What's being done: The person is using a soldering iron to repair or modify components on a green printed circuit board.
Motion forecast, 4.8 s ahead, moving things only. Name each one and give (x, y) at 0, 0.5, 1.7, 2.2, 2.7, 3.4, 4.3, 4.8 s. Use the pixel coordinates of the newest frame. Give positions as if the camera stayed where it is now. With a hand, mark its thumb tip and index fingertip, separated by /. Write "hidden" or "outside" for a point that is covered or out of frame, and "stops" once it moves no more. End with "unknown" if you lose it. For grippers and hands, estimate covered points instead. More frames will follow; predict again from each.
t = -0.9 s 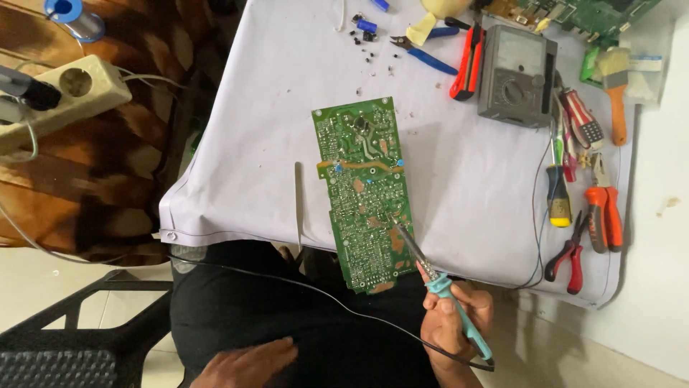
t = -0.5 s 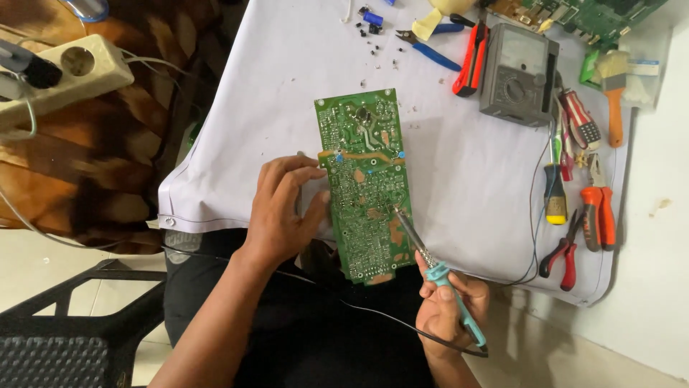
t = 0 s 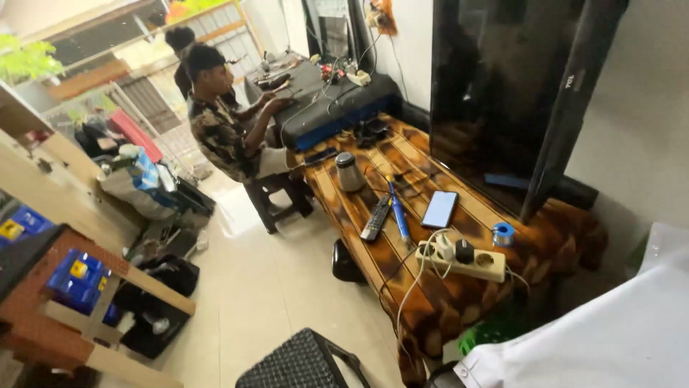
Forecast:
left hand: (584, 381)/(591, 346) (547, 375)/(562, 335) outside/(587, 368) stops

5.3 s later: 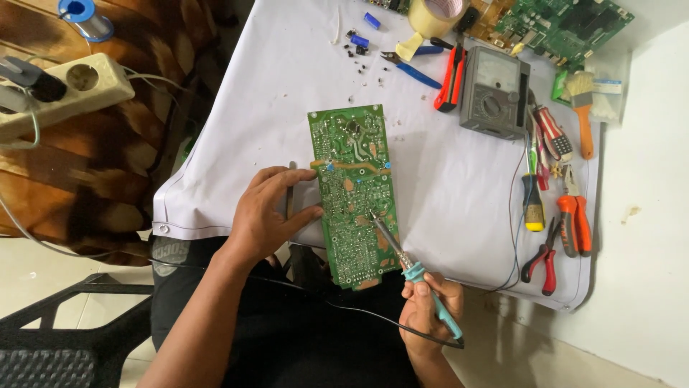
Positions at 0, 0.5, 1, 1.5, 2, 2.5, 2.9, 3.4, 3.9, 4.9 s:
teal-handled soldering iron: (415, 273) (426, 324) (373, 338) (427, 278) (416, 271) stops
metal tweezers: (290, 200) (290, 200) (290, 200) (290, 200) (290, 200) (288, 194) (282, 189) (298, 193) (315, 200) (336, 219)
left hand: (319, 213)/(312, 177) (320, 210)/(311, 174) (321, 210)/(314, 173) (319, 211)/(312, 174) (321, 211)/(312, 174) (304, 195)/(299, 166) (271, 198)/(272, 173) (300, 197)/(311, 187) (340, 212)/(339, 194) (359, 217)/(363, 213)
right hand: (421, 286)/(426, 281) (446, 347)/(446, 334) (399, 351)/(400, 343) (434, 290)/(439, 287) (423, 284)/(429, 280) (424, 285)/(429, 279) (424, 287)/(429, 282) stops

